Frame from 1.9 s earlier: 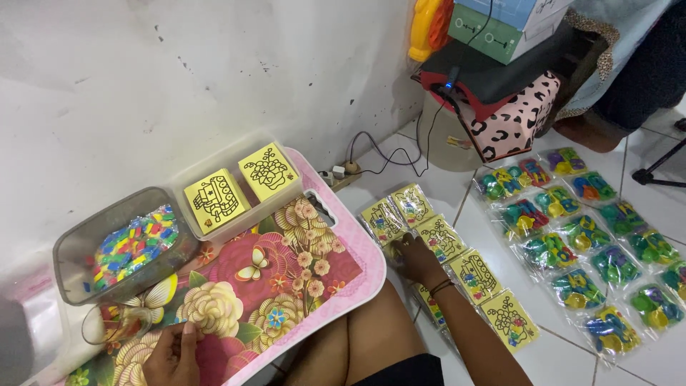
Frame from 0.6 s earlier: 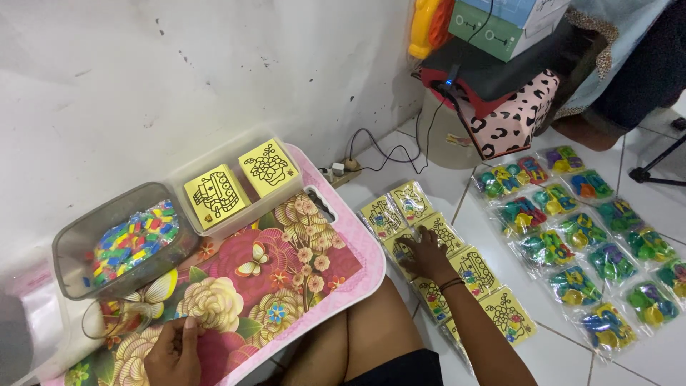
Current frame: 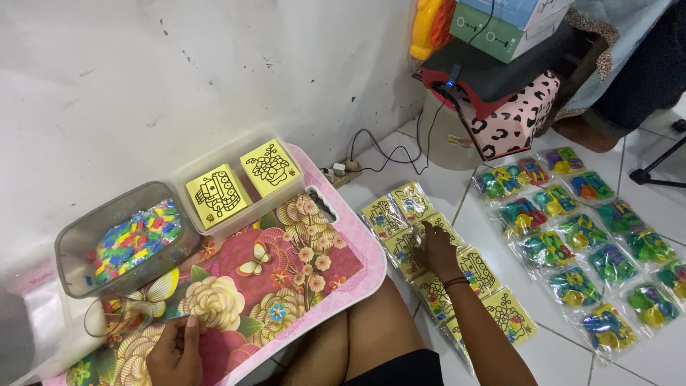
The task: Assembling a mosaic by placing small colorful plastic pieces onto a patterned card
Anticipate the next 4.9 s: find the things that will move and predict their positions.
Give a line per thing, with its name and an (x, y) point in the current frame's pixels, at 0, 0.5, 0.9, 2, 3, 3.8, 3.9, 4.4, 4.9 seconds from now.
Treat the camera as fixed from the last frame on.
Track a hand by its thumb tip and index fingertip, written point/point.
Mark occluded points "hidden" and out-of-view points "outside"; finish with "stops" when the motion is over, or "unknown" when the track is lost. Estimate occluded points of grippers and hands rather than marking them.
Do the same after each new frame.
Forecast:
right hand: (412, 250)/(424, 223) (413, 254)/(407, 231) (412, 239)/(409, 224) (390, 220)/(385, 201) (437, 301)/(434, 272) (444, 294)/(439, 264) (457, 294)/(457, 269) (479, 329)/(496, 301) (467, 327)/(494, 295)

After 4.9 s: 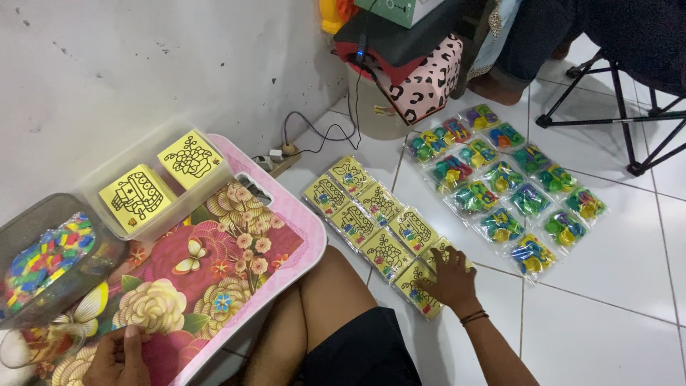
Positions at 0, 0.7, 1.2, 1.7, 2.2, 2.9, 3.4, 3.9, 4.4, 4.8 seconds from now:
clear plastic bag: hidden hidden hidden hidden hidden hidden outside outside (81, 271) (171, 262)
left hand: (130, 328)/(139, 330) (129, 327)/(140, 330) (130, 326)/(140, 330) (172, 309)/(182, 315) (122, 330)/(161, 321) (8, 342)/(25, 325) outside/(7, 337) outside (62, 307)/(66, 299) (157, 291)/(157, 276)
right hand: (415, 284)/(434, 250) (413, 291)/(428, 254) (411, 270)/(423, 238) (239, 237)/(234, 224) (181, 257)/(202, 255) (190, 243)/(194, 241) (179, 244)/(184, 245) (166, 245)/(170, 246) (167, 236)/(186, 251) (163, 255)/(160, 255)

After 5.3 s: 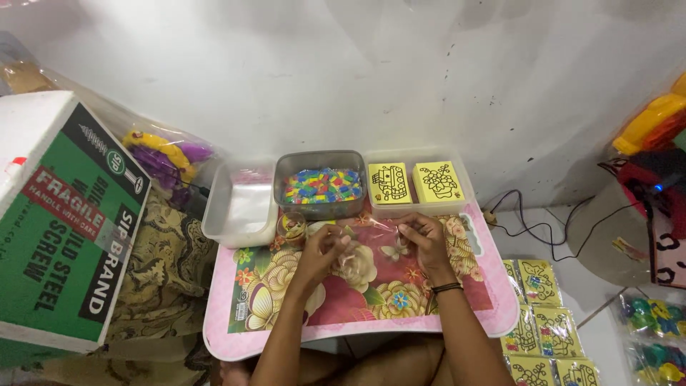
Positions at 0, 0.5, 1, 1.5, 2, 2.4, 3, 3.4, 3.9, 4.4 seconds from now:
left hand: (348, 239)/(347, 232) (356, 235)/(352, 248) (355, 237)/(345, 255) (355, 238)/(350, 255) (350, 239)/(352, 246) (343, 238)/(346, 245) (342, 235)/(345, 245) (342, 232)/(345, 243) (348, 234)/(351, 235) (348, 237)/(342, 249)
right hand: (399, 226)/(395, 222) (393, 224)/(393, 223) (405, 218)/(404, 228) (396, 224)/(381, 219) (395, 224)/(390, 245) (401, 219)/(389, 234) (404, 219)/(394, 230) (404, 219)/(393, 230) (403, 220)/(392, 226) (394, 218)/(384, 230)

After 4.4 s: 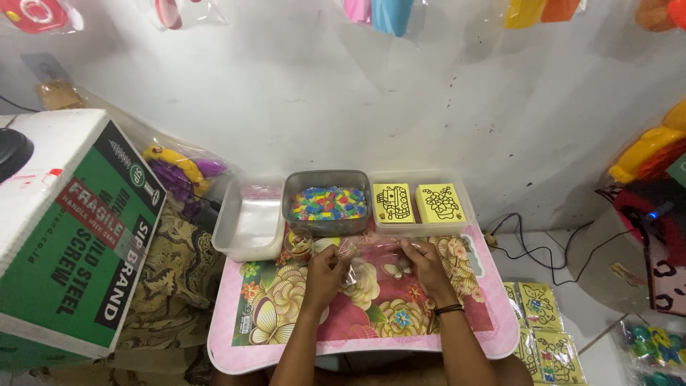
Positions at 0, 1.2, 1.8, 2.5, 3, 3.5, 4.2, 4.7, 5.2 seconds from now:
yellow card with boat drawing: (392, 202) (392, 202) (392, 202) (392, 202) (392, 202) (395, 202) (395, 201) (432, 185) (426, 242)
right hand: (398, 236)/(389, 248) (409, 227)/(386, 244) (413, 233)/(404, 259) (436, 211)/(434, 202) (400, 209)/(415, 214) (398, 213)/(413, 211) (399, 212)/(417, 213) (442, 200)/(452, 193) (428, 256)/(457, 236)

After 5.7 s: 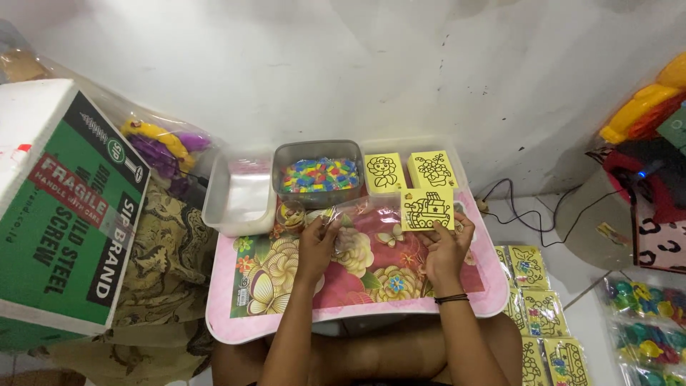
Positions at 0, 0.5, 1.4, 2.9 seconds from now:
yellow card with boat drawing: (427, 209) (421, 211) (396, 218) (364, 228)
left hand: (338, 223)/(339, 228) (337, 222)/(339, 228) (346, 226)/(348, 224) (352, 232)/(345, 217)
right hand: (435, 221)/(457, 213) (433, 222)/(454, 214) (421, 221)/(428, 212) (399, 231)/(393, 224)

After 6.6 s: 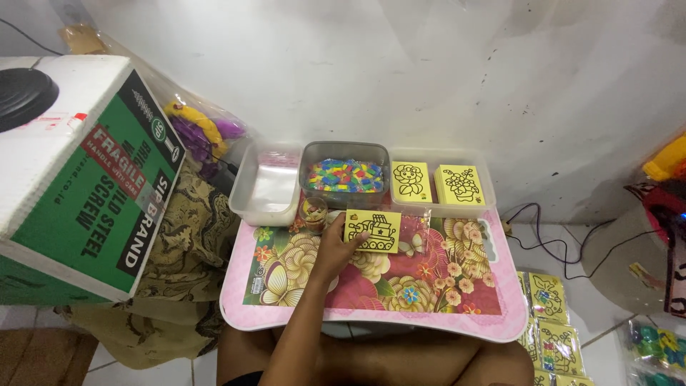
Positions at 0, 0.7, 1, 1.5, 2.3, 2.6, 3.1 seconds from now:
clear plastic bag: (384, 232) (382, 232) (382, 232) (381, 232) (374, 233) stops

